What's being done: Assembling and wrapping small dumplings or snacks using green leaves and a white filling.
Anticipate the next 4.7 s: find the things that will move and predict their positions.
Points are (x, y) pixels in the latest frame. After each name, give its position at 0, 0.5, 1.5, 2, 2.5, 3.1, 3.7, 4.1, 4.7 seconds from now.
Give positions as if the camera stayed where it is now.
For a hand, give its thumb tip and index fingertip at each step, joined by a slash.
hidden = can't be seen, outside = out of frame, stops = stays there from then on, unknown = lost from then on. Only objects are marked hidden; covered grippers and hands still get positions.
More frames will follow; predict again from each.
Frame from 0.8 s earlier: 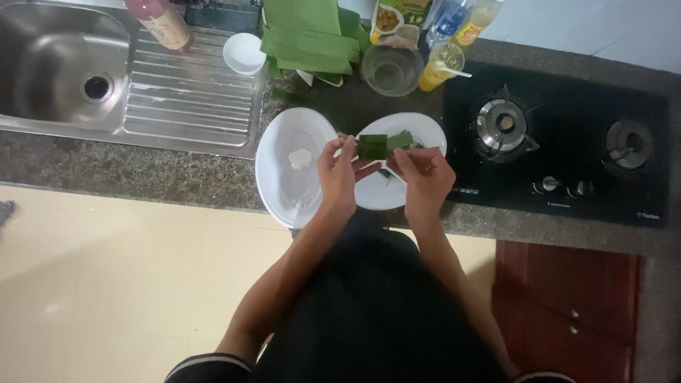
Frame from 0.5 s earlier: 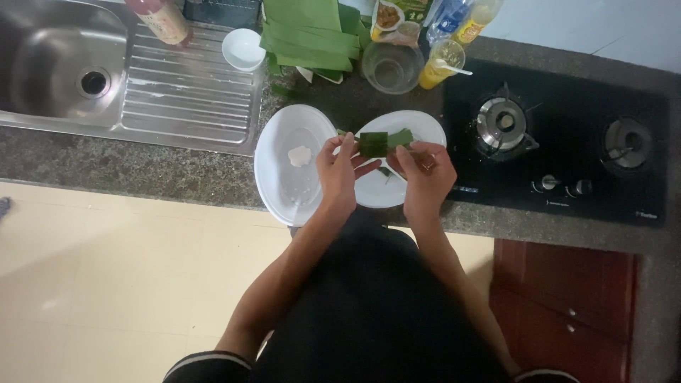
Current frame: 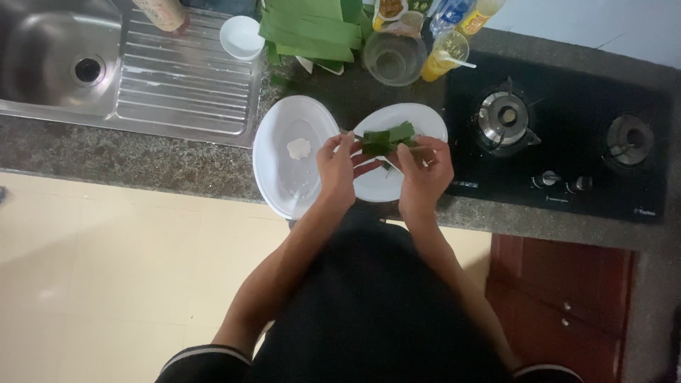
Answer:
small green leaf-wrapped packet: (376, 145) (363, 150) (362, 152) (370, 154) (368, 159) (370, 167) (374, 161) (380, 157) (379, 161)
left hand: (349, 131)/(352, 132) (340, 131)/(343, 133) (353, 128)/(355, 128) (372, 153)/(378, 158) (373, 158)/(372, 146) (367, 156)/(369, 144) (367, 150)/(372, 138) (374, 152)/(378, 136) (376, 153)/(375, 137)
right hand: (401, 144)/(421, 136) (378, 157)/(391, 149) (368, 161)/(357, 158) (371, 166)/(370, 162) (381, 172)/(378, 170) (380, 148)/(381, 147) (378, 147)/(372, 140) (395, 140)/(379, 146) (379, 152)/(381, 147)

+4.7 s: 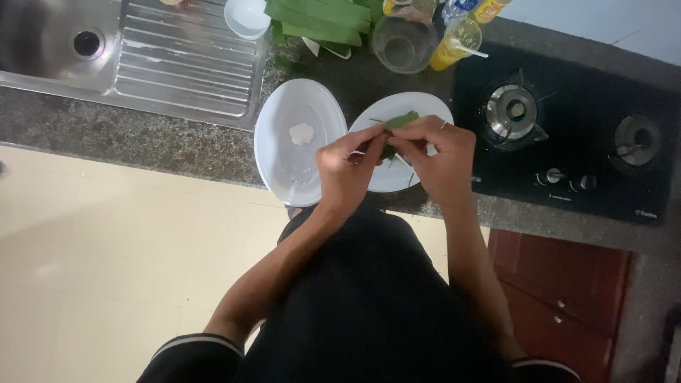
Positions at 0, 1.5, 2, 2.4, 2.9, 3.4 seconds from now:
small green leaf-wrapped packet: (386, 148) (373, 151) (366, 137) (361, 139) (359, 144) (365, 144)
left hand: (383, 139)/(383, 123) (375, 133)/(380, 131) (354, 122)/(361, 120) (340, 121)/(346, 124) (338, 119)/(345, 119) (348, 119)/(350, 120)
right hand: (387, 138)/(389, 132) (376, 145)/(371, 147) (372, 154)/(383, 145) (372, 159)/(377, 156) (376, 162)/(376, 165) (384, 158)/(382, 161)

